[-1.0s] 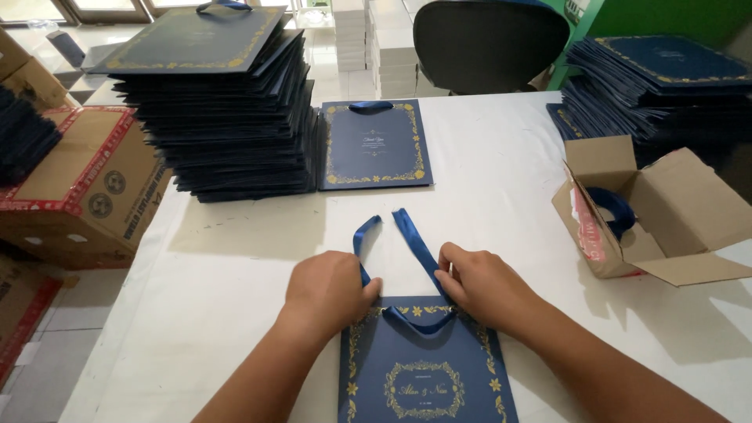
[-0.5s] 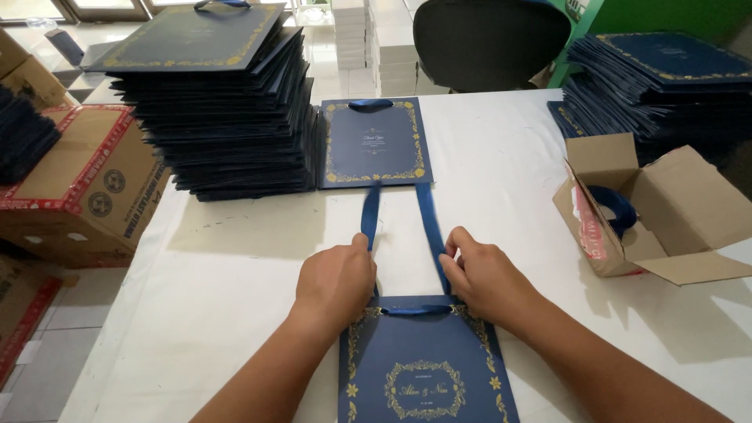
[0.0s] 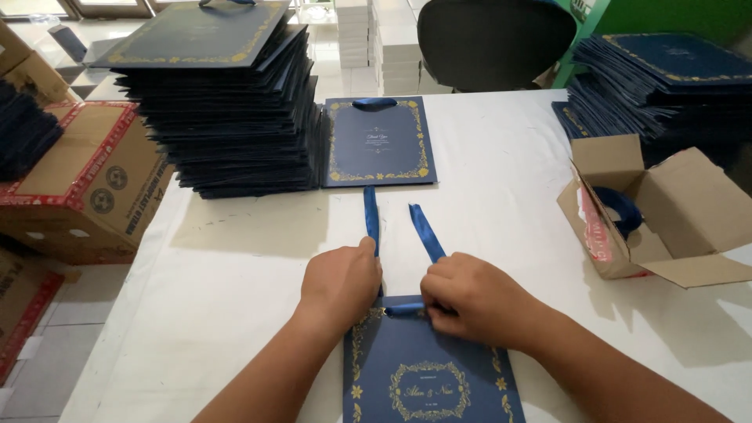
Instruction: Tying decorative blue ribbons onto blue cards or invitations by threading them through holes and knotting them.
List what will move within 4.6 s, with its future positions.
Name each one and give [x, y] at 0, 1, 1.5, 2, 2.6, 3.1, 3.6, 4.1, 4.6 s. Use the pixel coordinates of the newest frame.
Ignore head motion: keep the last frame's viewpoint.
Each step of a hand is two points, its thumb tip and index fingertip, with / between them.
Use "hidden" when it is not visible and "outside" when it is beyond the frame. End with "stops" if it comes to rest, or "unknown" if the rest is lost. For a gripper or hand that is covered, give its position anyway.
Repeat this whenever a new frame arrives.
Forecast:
left hand: [371, 263]/[360, 267] [380, 267]/[371, 265] [392, 231]/[377, 229] [395, 222]/[396, 211] [391, 213]/[398, 212] [404, 222]/[413, 213] [409, 223]/[413, 204] [395, 223]/[403, 205] [387, 215]/[407, 222]
right hand: [429, 309]/[436, 305] [444, 259]/[454, 264] [419, 233]/[435, 226] [408, 231]/[407, 212] [409, 220]/[405, 220] [413, 218]/[415, 213] [411, 212]/[412, 221] [405, 220]/[407, 228] [408, 221]/[409, 234]

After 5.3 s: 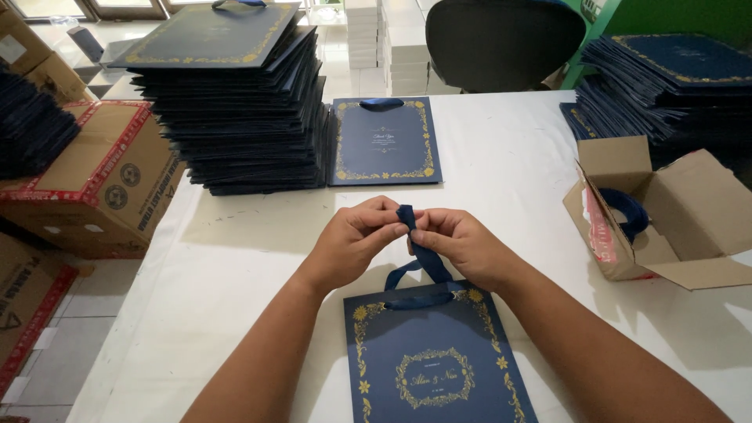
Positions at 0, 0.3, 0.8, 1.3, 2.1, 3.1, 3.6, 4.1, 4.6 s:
blue satin ribbon: [425, 256] [425, 259] [422, 258] [415, 237] [390, 227] [400, 238] [396, 243] [395, 245] [392, 235]
navy paper bag with gold floral print: [434, 371] [434, 371] [434, 371] [434, 371] [428, 363] [430, 318] [426, 322] [418, 336] [415, 340]
left hand: [405, 224]/[419, 213] [407, 226]/[418, 219] [399, 213]/[412, 217] [384, 196]/[401, 197] [364, 195]/[385, 193] [388, 225]/[371, 189] [387, 245]/[389, 201] [383, 255]/[373, 182] [401, 236]/[394, 167]
right hand: [407, 233]/[411, 244] [407, 239]/[413, 248] [407, 233]/[409, 244] [403, 243]/[415, 227] [404, 243]/[394, 238] [401, 235]/[402, 233] [394, 244]/[398, 251] [390, 256]/[392, 262] [406, 241]/[407, 253]

